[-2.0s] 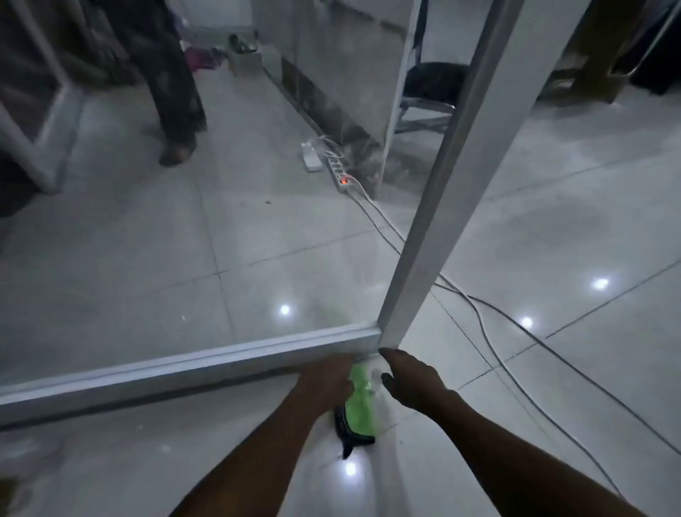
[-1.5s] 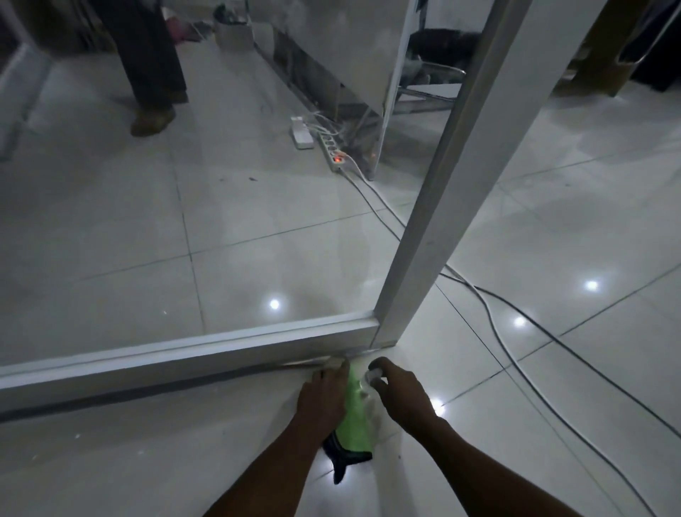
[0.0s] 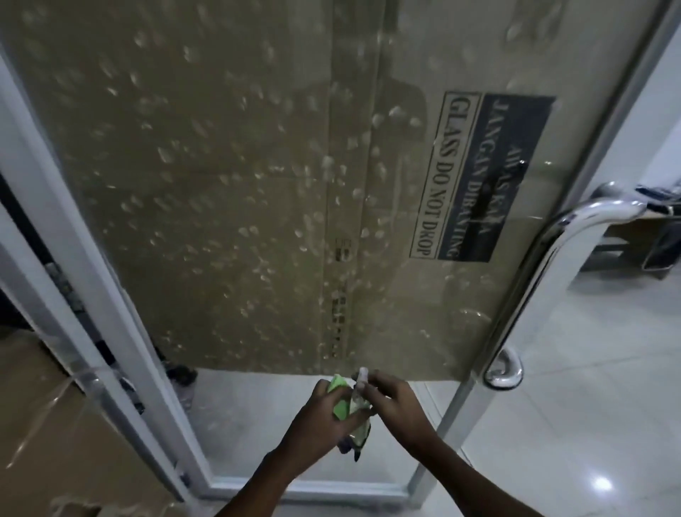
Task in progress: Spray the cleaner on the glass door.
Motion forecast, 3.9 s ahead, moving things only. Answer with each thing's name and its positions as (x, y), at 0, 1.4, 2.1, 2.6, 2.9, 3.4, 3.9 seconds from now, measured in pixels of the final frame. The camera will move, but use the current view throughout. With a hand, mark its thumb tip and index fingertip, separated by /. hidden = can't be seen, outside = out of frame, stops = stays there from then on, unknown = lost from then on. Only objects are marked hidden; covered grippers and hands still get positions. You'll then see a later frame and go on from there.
green cleaning sponge cloth with black trim: (349, 416) (327, 120) (303, 58) (301, 22) (279, 3) outside outside
small clear spray bottle: (360, 397) (398, 48) outside outside outside outside outside
left hand: (371, 412)/(361, 399) (341, 107)/(361, 32) (333, 31)/outside outside outside outside outside
right hand: (360, 382)/(352, 388) (399, 3)/(392, 58) outside outside outside outside outside

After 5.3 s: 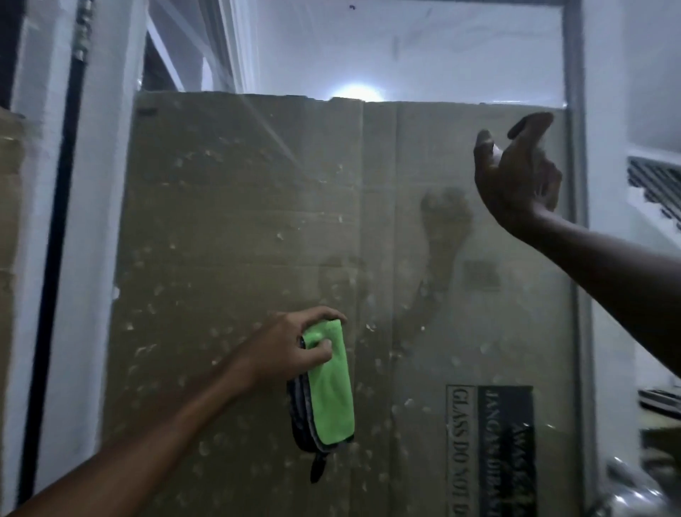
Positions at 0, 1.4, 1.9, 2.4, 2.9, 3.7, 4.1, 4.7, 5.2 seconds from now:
green cleaning sponge cloth with black trim: (325, 386) (266, 453) (170, 482) outside outside outside outside outside outside
small clear spray bottle: (498, 160) (316, 297) (220, 300) (272, 379) (426, 397) (594, 449) (531, 488) (369, 482) (208, 462)
left hand: (330, 342)/(345, 320) (273, 406)/(289, 371) (181, 424)/(201, 387) (202, 493)/(224, 450) (290, 516)/(312, 491) outside/(437, 504) outside outside outside
right hand: (492, 133)/(521, 132) (302, 272)/(327, 267) (207, 275)/(235, 271) (260, 358)/(282, 351) (415, 376)/(434, 375) (581, 421)/(608, 423) (516, 460)/(538, 465) (360, 458)/(377, 459) (196, 438)/(228, 424)

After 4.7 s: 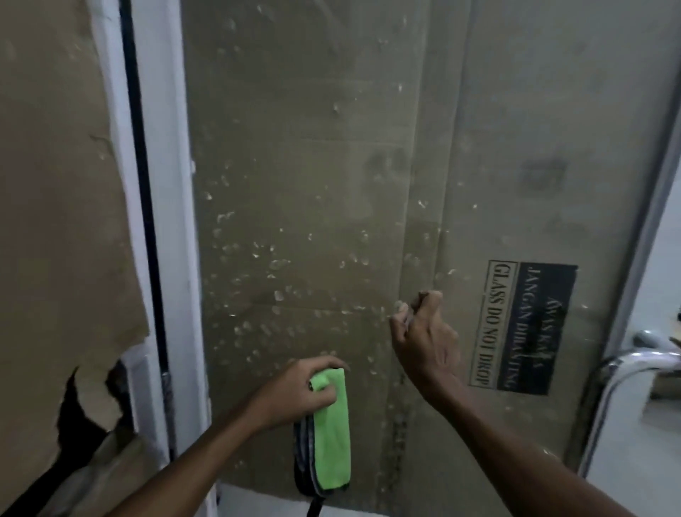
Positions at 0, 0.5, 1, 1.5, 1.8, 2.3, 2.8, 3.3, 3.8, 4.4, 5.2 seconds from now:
green cleaning sponge cloth with black trim: (326, 432) (252, 435) (231, 455) (280, 487) (319, 493) (368, 511) outside outside outside outside (322, 505)
small clear spray bottle: (409, 322) (283, 296) (335, 345) (382, 391) (472, 414) (570, 474) (514, 500) outside outside outside (353, 497)
left hand: (336, 388)/(351, 369) (261, 387)/(275, 366) (243, 407)/(258, 383) (291, 440)/(309, 423) (327, 448)/(345, 435) (378, 468)/(394, 453) outside outside outside outside (311, 497)/(325, 480)
right hand: (402, 305)/(417, 307) (273, 278)/(295, 273) (282, 342)/(291, 341) (375, 376)/(389, 372) (467, 397)/(480, 397) (570, 459)/(588, 466) (529, 477)/(538, 495) (446, 511)/outside (463, 488)/outside (440, 472)/(424, 487) (343, 462)/(358, 481)

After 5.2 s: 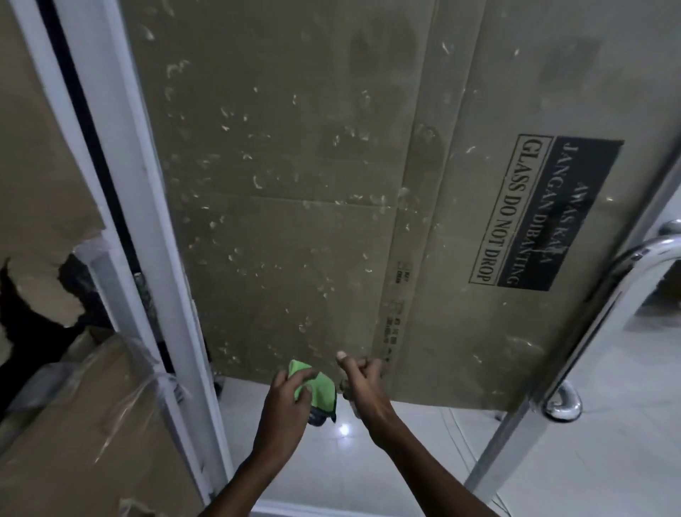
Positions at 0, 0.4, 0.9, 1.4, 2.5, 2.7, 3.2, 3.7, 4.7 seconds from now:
green cleaning sponge cloth with black trim: (316, 391) (265, 388) (229, 411) (264, 436) (383, 465) (352, 470) (266, 462) (284, 448) outside
small clear spray bottle: (347, 384) (302, 371) (233, 379) hidden hidden hidden hidden (343, 401) outside
left hand: (305, 385)/(318, 370) (253, 394)/(265, 350) (208, 431)/(222, 394) (245, 439)/(264, 415) (363, 466)/(382, 448) (334, 472)/(352, 453) (248, 460)/(267, 440) (266, 438)/(284, 424) outside/(362, 513)
right hand: (336, 354)/(351, 370) (292, 347)/(307, 358) (219, 362)/(249, 363) (298, 388)/(322, 394) (441, 450)/(466, 470) (388, 445)/(415, 457) (279, 391)/(303, 391) (335, 369)/(353, 382) (418, 506)/outside

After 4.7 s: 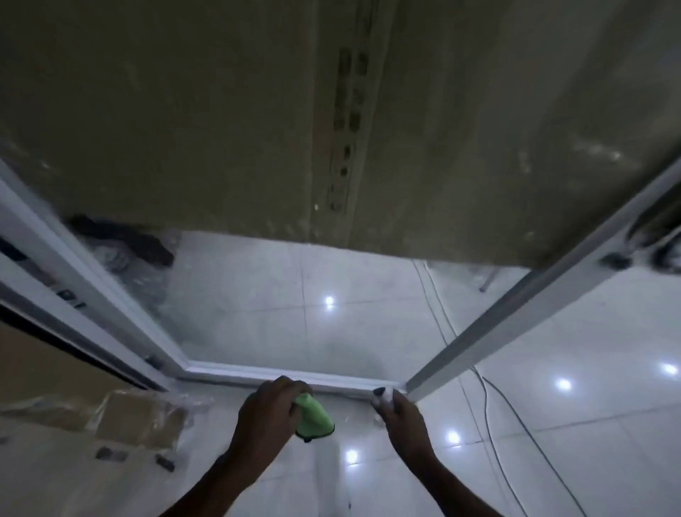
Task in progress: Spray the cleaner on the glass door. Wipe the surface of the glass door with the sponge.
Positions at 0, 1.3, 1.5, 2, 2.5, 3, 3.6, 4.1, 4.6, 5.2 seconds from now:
green cleaning sponge cloth with black trim: (312, 418) (339, 420) (342, 414) (346, 366) (483, 122) hidden hidden hidden hidden hidden
small clear spray bottle: (383, 403) (372, 424) (372, 424) hidden hidden hidden hidden hidden hidden hidden
left hand: (291, 410)/(306, 394) (330, 413)/(338, 403) (335, 408)/(341, 395) (373, 374)/(370, 356) (401, 64)/(365, 65) unknown
right hand: (381, 389)/(375, 404) (383, 415)/(393, 409) (373, 409)/(366, 407) (363, 343)/(320, 342) outside unknown

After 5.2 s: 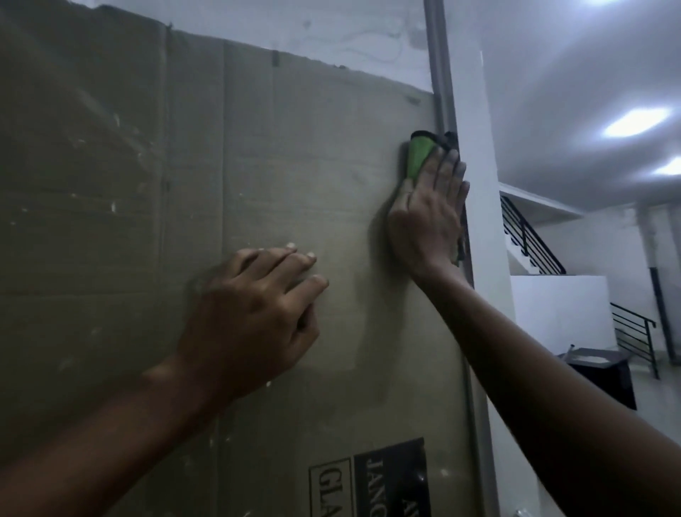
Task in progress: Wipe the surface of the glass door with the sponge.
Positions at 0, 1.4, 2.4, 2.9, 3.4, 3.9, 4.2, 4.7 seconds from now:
green cleaning sponge cloth with black trim: (430, 171) (384, 112) (217, 118) (205, 116) (31, 18) outside outside outside
left hand: (306, 307)/(315, 284) (286, 311)/(302, 278) (109, 281)/(131, 236) (258, 161)/(220, 103) (74, 66)/outside (33, 64)/outside (24, 108)/(6, 37) outside
right hand: (410, 182)/(444, 150) (362, 122)/(388, 79) (191, 137)/(205, 74) (277, 117)/(270, 91) (221, 117)/(234, 77) (187, 107)/(210, 85) (88, 107)/(127, 73) (69, 116)/(105, 72)

